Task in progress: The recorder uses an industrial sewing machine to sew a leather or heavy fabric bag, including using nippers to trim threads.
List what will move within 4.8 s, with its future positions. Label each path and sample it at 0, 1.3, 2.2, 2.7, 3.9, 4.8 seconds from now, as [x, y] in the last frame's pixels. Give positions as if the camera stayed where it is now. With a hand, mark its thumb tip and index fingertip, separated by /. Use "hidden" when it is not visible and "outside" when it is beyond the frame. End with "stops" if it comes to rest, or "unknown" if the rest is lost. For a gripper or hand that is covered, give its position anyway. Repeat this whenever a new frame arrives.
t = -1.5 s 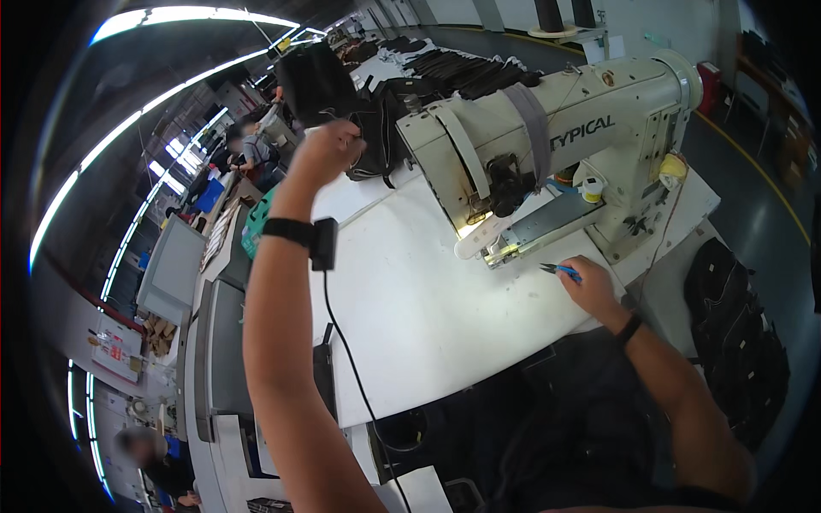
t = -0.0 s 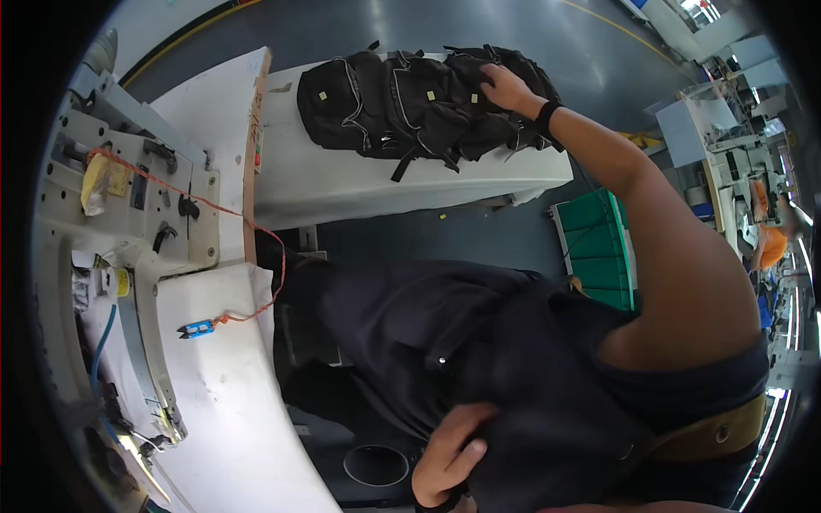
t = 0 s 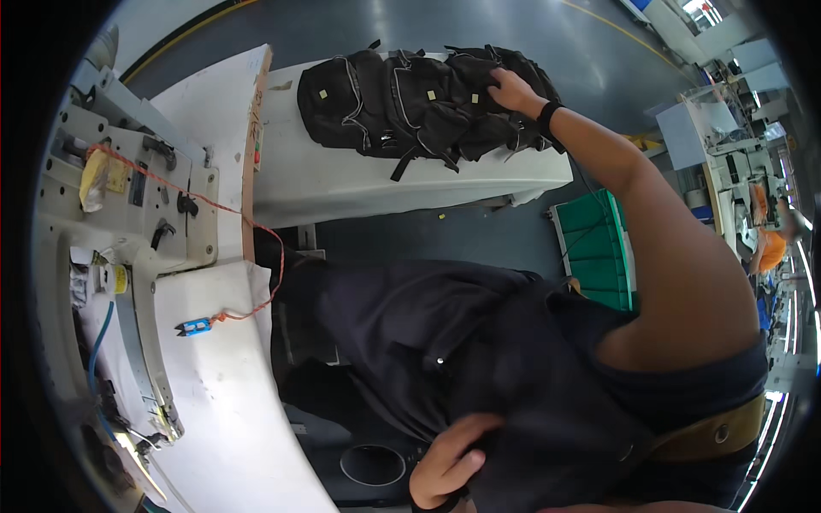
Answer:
dark brown zippered bag with plaid lining: [471, 87] [443, 76] [436, 89] [439, 84] [379, 405] [359, 408]
left hand: [483, 455]/[488, 421] [441, 403]/[440, 398] [440, 395]/[439, 390] [440, 391]/[440, 387] [321, 473]/[321, 466] [309, 473]/[324, 461]
right hand: [488, 88]/[488, 73] [446, 76]/[450, 78] [458, 82]/[455, 89] [471, 70]/[466, 77] [458, 374]/[404, 368] [362, 355]/[382, 347]

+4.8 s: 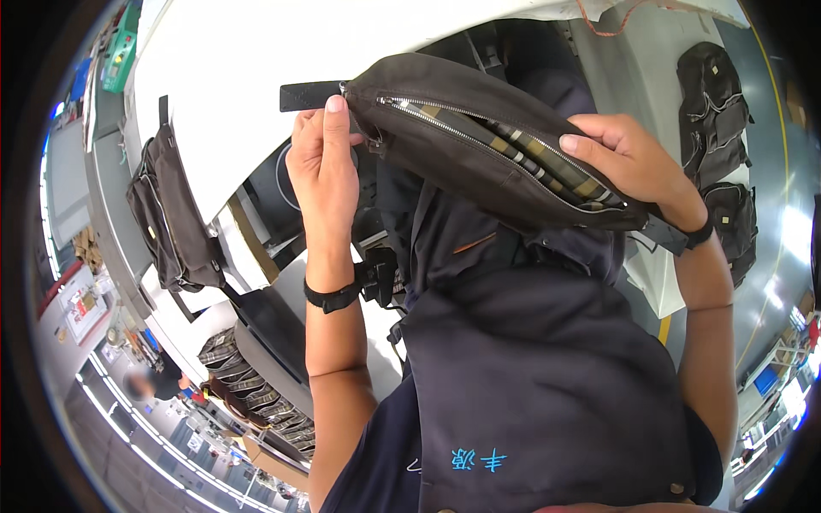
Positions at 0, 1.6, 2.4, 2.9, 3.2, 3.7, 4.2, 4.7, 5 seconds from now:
dark brown zippered bag with plaid lining: [488, 147] [498, 152] [516, 149] [521, 143] [520, 146] [528, 166] [454, 148] [455, 94] [446, 89]
left hand: [334, 98]/[357, 115] [354, 93]/[362, 130] [387, 130]/[356, 105] [597, 192]/[596, 187] [602, 204]/[600, 190] [589, 219]/[584, 195] [473, 131]/[504, 142] [492, 90]/[498, 69] [507, 91]/[497, 64]
right hand: [564, 144]/[568, 165] [550, 148]/[543, 161] [587, 149]/[572, 149] [671, 184]/[641, 152] [634, 183]/[614, 170] [650, 169]/[598, 161] [573, 48]/[474, 80] outside/[473, 32] outside/[470, 29]

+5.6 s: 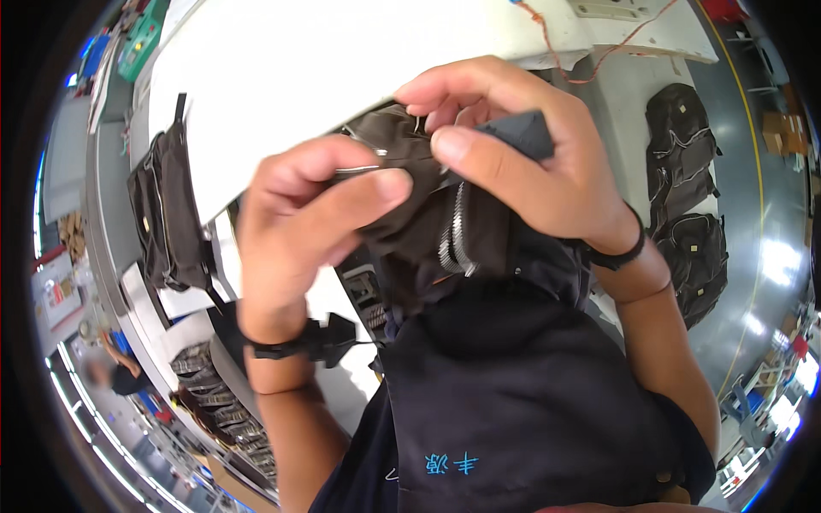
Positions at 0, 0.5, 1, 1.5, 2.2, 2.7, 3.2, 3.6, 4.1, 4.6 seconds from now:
dark brown zippered bag with plaid lining: [423, 212] [400, 256] [410, 262] [406, 262] [247, 61] [334, 5] outside outside outside outside
left hand: [386, 178]/[379, 179] [421, 149]/[404, 211] [403, 264]/[412, 242] [369, 232]/[374, 221] [202, 4]/[199, 6] outside outside outside outside outside
right hand: [454, 145]/[417, 107] [434, 252]/[398, 165] [455, 273]/[433, 247] [453, 283]/[433, 267] [258, 27]/[252, 40] outside outside outside outside outside

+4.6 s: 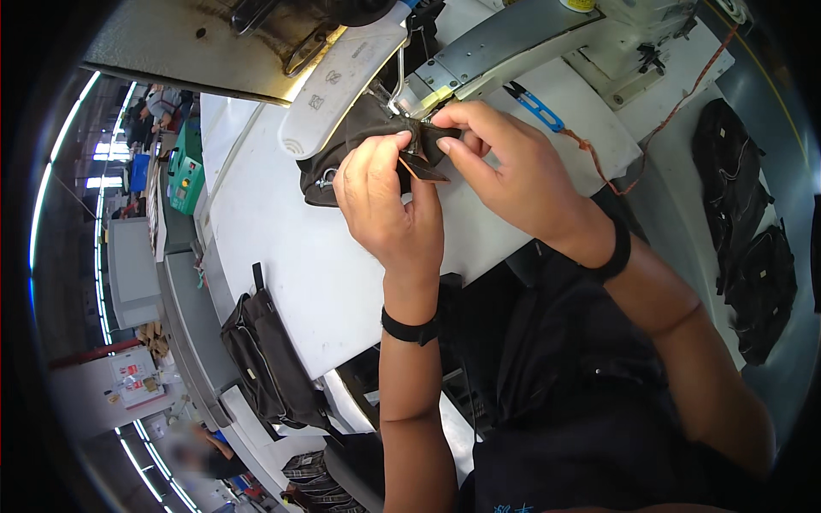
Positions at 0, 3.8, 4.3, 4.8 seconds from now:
left hand: [417, 154]/[403, 134] [422, 150]/[402, 126] [426, 151]/[403, 125] [437, 152]/[407, 128]

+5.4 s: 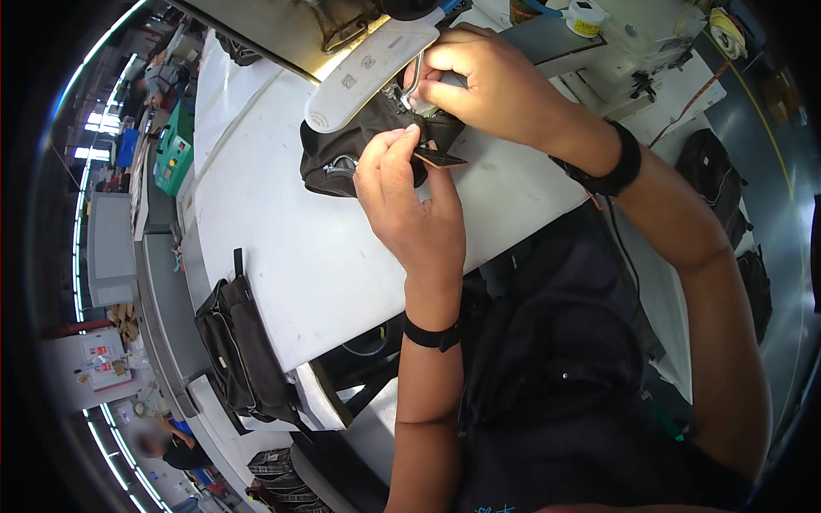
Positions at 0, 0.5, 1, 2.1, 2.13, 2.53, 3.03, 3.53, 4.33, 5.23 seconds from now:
dark brown zippered bag with plaid lining: [359, 144] [359, 145] [355, 143] [362, 151] [361, 150] [345, 159] [347, 158] [345, 159] [348, 159] [353, 154]
right hand: [428, 87]/[422, 81] [418, 96]/[420, 84] [414, 87]/[420, 74] [417, 79]/[423, 74] [417, 78]/[423, 73] [419, 74]/[425, 68] [420, 77]/[424, 70] [418, 71]/[423, 70] [418, 66]/[433, 74] [417, 62]/[433, 70]

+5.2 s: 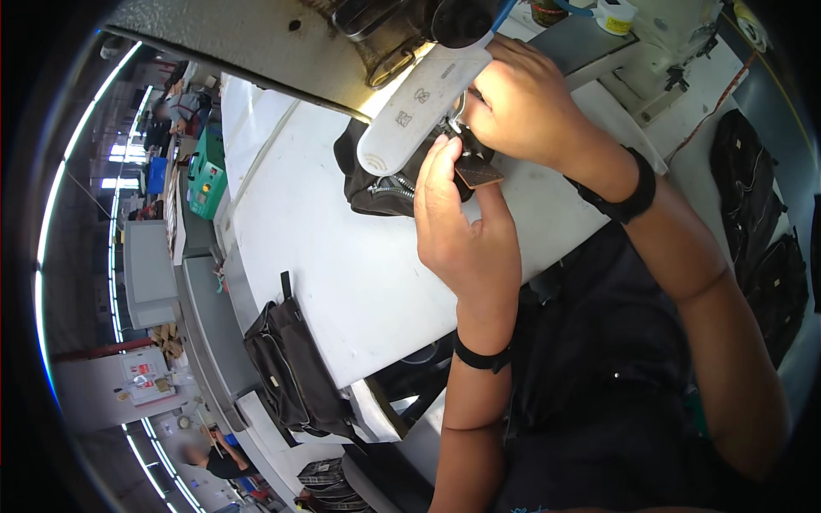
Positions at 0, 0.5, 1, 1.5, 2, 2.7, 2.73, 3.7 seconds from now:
dark brown zippered bag with plaid lining: [400, 177] [402, 174] [412, 158] [453, 141] [461, 140] [460, 151] [462, 153] [473, 148]
left hand: [476, 165]/[452, 139] [474, 160]/[451, 139] [482, 157]/[432, 141] [404, 144]/[406, 119] [424, 141]/[413, 126] [427, 138]/[422, 130] [427, 137]/[422, 130] [425, 120]/[424, 123]
right hand: [454, 76]/[471, 82] [454, 76]/[473, 87] [456, 82]/[466, 85] [525, 156]/[518, 134] [495, 161]/[500, 136] [487, 154]/[486, 153] [487, 153]/[487, 153] [485, 113]/[502, 124]

